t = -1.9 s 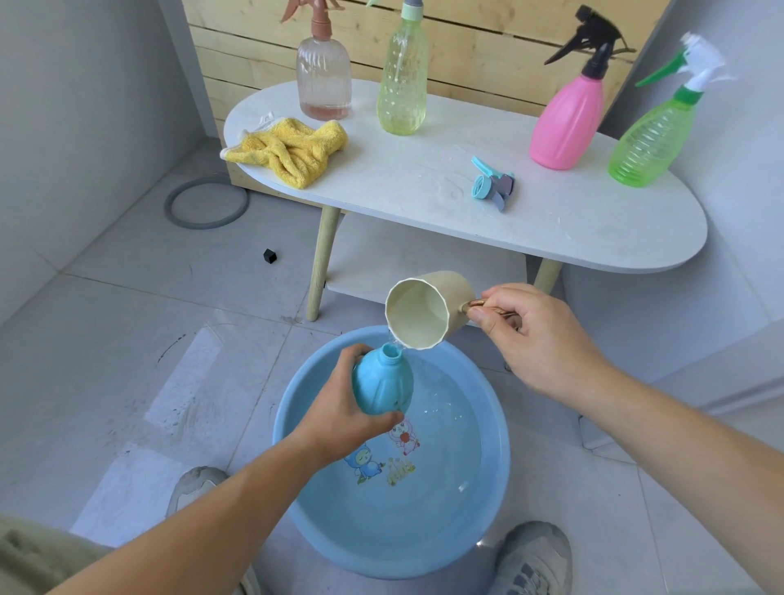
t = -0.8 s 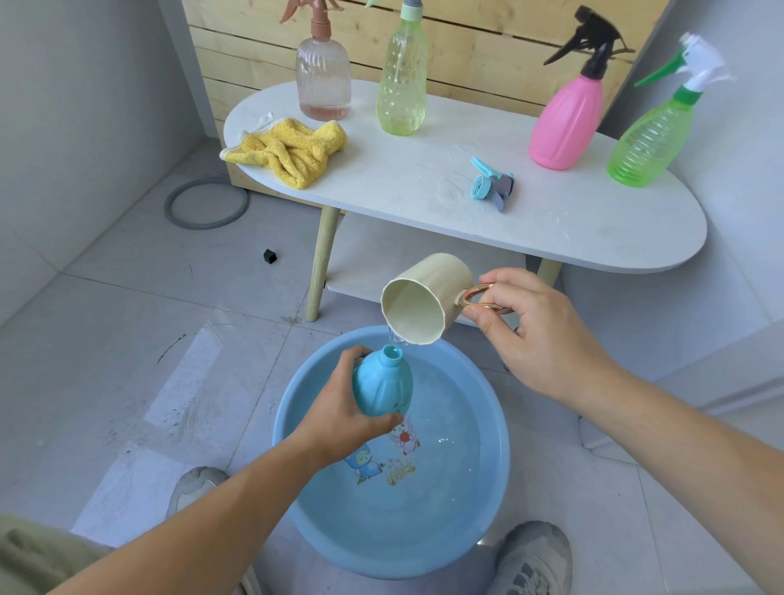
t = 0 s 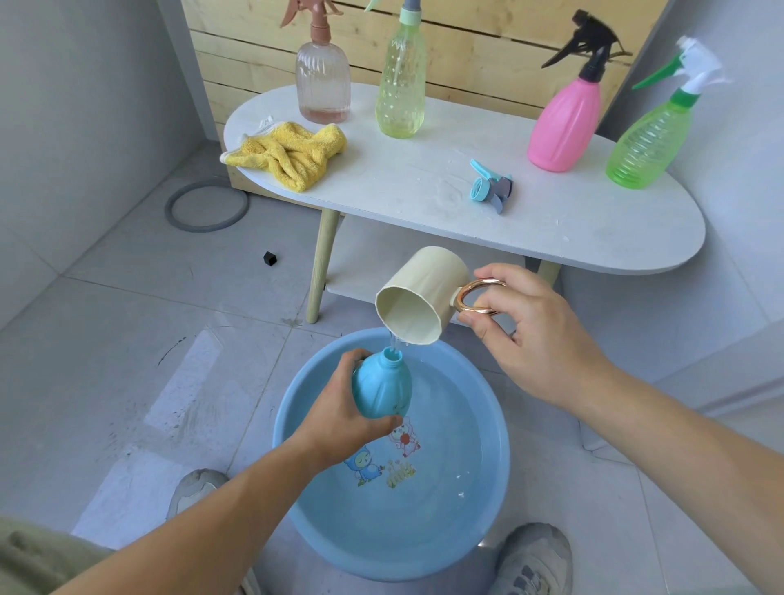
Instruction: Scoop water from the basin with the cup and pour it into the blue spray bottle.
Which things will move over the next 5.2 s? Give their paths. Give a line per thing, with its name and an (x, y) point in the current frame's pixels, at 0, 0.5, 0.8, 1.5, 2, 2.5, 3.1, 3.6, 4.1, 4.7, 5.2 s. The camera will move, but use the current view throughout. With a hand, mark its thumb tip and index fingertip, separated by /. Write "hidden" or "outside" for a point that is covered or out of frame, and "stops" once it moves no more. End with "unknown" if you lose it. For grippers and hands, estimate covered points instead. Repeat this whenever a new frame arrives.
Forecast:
blue spray bottle body: (382, 385) (382, 385) (382, 385) (371, 392) (369, 402) (365, 402) (362, 401) (360, 391) (371, 392) stops
cream cup with gold ring handle: (423, 294) (418, 291) (414, 291) (428, 372) (414, 385) (420, 384) (414, 389) (412, 344) (413, 333) (409, 328) (412, 320)
left hand: (402, 422)/(381, 360) (402, 423)/(379, 359) (401, 421)/(376, 357) (388, 427)/(371, 375) (386, 433)/(364, 377) (384, 434)/(360, 378) (379, 432)/(355, 375) (380, 426)/(355, 370) (389, 425)/(366, 367) stops
right hand: (469, 314)/(467, 322) (465, 316)/(472, 325) (461, 320)/(474, 327) (462, 354)/(463, 378) (430, 394)/(443, 418) (433, 402)/(453, 420) (438, 392)/(456, 416) (457, 350)/(461, 373) (463, 337)/(461, 356) (455, 334)/(453, 350) (460, 328)/(453, 339)

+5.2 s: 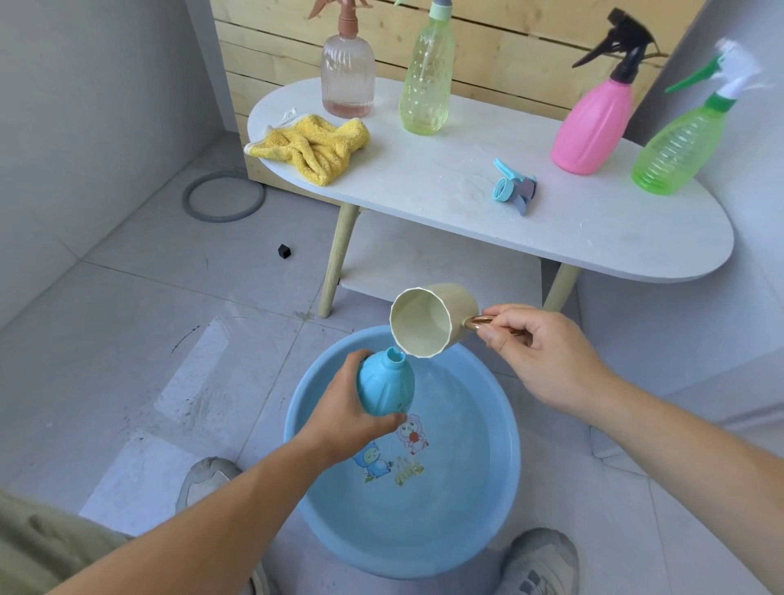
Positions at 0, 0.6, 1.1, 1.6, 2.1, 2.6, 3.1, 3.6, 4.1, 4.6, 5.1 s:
blue spray bottle body: (387, 384) (387, 383) (386, 384) (387, 385) (387, 384) (387, 385) (386, 386) (385, 387) (385, 400) stops
cream cup with gold ring handle: (432, 319) (434, 311) (435, 306) (433, 303) (431, 300) (427, 297) (420, 299) (432, 320) (434, 385) (431, 389) (427, 395)
left hand: (406, 418)/(382, 358) (405, 418)/(381, 359) (405, 419)/(381, 360) (405, 418)/(382, 361) (406, 419)/(382, 360) (406, 420)/(381, 361) (406, 420)/(381, 361) (403, 422)/(379, 366) (401, 433)/(381, 375) stops
right hand: (481, 330)/(474, 340) (480, 326)/(476, 336) (479, 326)/(481, 339) (478, 324)/(481, 340) (480, 327)/(483, 341) (479, 330)/(483, 340) (470, 338)/(479, 343) (468, 330)/(468, 349) (450, 387)/(472, 410) (443, 405)/(469, 423) (442, 405)/(463, 423)

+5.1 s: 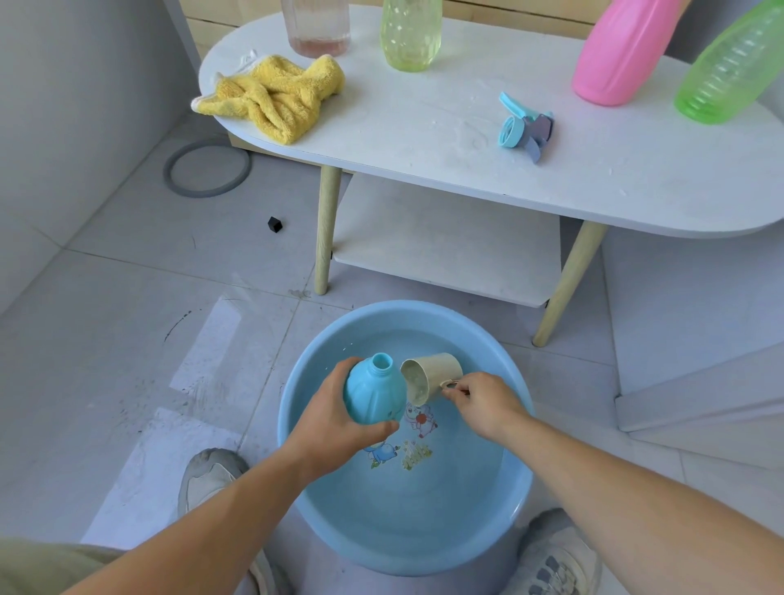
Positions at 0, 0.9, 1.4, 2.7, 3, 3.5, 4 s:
cream cup with gold ring handle: (431, 378) (439, 309) (422, 318) (428, 297) (426, 295) (425, 293) (420, 291)
left hand: (396, 426)/(374, 368) (399, 419)/(375, 359) (404, 420)/(378, 355) stops
right hand: (448, 388)/(472, 408) (496, 319)/(490, 336) (483, 336)/(477, 347) (485, 321)/(487, 339) (485, 325)/(490, 341) (484, 326)/(489, 343) (479, 328)/(487, 344)

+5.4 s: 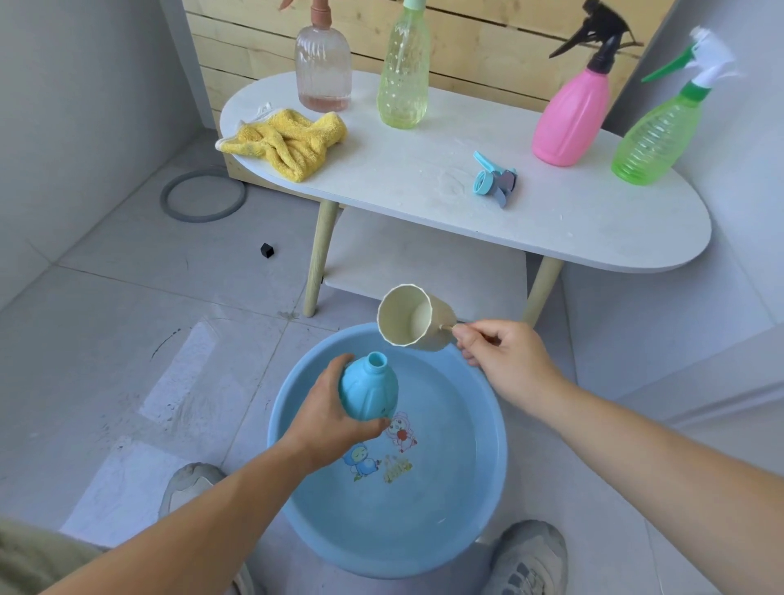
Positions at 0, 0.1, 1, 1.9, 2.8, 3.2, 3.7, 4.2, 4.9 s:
cream cup with gold ring handle: (415, 318) (419, 339) (425, 387) (414, 367) (410, 326) (408, 326) (409, 321) (408, 319) (407, 315)
left hand: (389, 425)/(362, 360) (388, 429)/(363, 362) (386, 436)/(370, 378) (381, 430)/(364, 373) (387, 423)/(366, 366) stops
right hand: (454, 326)/(453, 345) (453, 340)/(455, 363) (437, 403)/(459, 422) (442, 370)/(449, 391) (459, 332)/(453, 338) (456, 335)/(451, 336) (454, 333)/(451, 338) (453, 335)/(451, 342) (452, 335)/(454, 346)

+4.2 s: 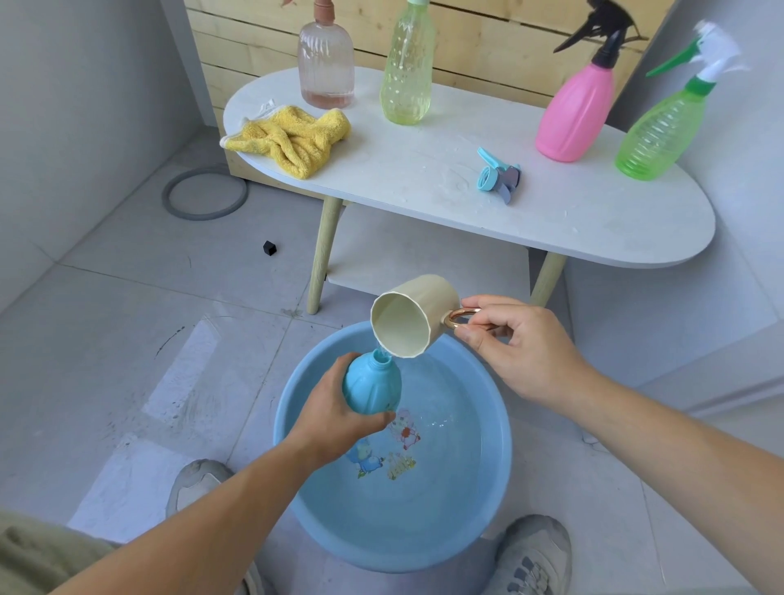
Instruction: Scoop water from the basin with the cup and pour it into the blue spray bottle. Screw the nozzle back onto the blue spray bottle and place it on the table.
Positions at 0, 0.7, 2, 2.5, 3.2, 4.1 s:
blue spray bottle body: (372, 384) (373, 384) (372, 385) (377, 386) (394, 359) (518, 210)
cream cup with gold ring handle: (414, 315) (413, 312) (430, 325) (443, 337) (483, 307) (653, 186)
left hand: (394, 418)/(372, 362) (393, 419)/(371, 361) (392, 418)/(371, 363) (396, 419)/(375, 363) (414, 394)/(397, 335) (535, 247)/(528, 176)
right hand: (460, 331)/(458, 338) (458, 331)/(461, 342) (464, 330)/(463, 344) (462, 374)/(473, 377) (500, 335)/(512, 338) (694, 177)/(677, 200)

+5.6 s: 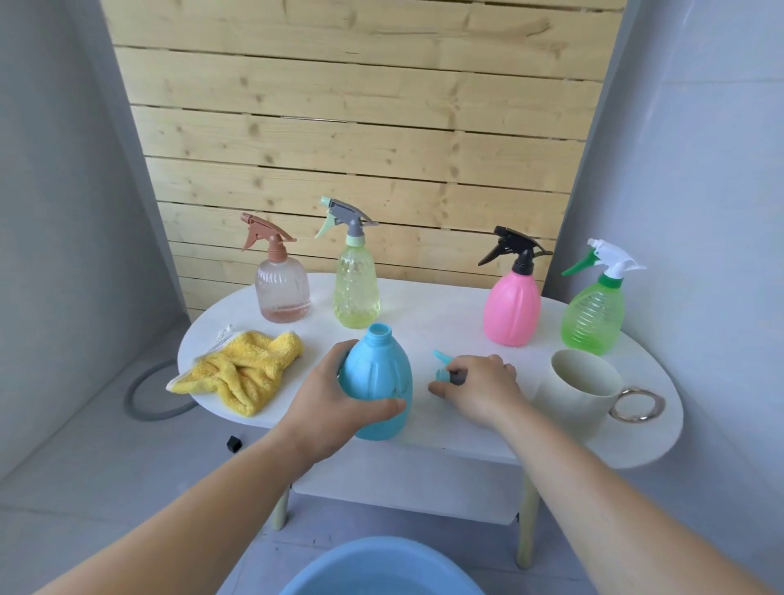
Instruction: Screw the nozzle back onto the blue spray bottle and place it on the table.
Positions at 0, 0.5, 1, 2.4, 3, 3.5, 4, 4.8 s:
blue spray bottle body: (376, 380) (385, 372) (396, 368) (410, 363) (417, 364) (422, 362) stops
grey and blue spray nozzle: (451, 372) (512, 285) (517, 251) (407, 289) (414, 289) (422, 288) stops
left hand: (404, 407)/(376, 347) (410, 393)/(380, 340) (422, 390)/(389, 336) (435, 389)/(398, 334) (446, 387)/(395, 331) (446, 380)/(404, 334) (447, 387)/(413, 335) (446, 383)/(420, 332)
right hand: (427, 382)/(442, 378) (478, 296)/(486, 278) (488, 290)/(494, 258) (414, 313)/(399, 293) (423, 320)/(409, 301) (429, 321)/(417, 302) stops

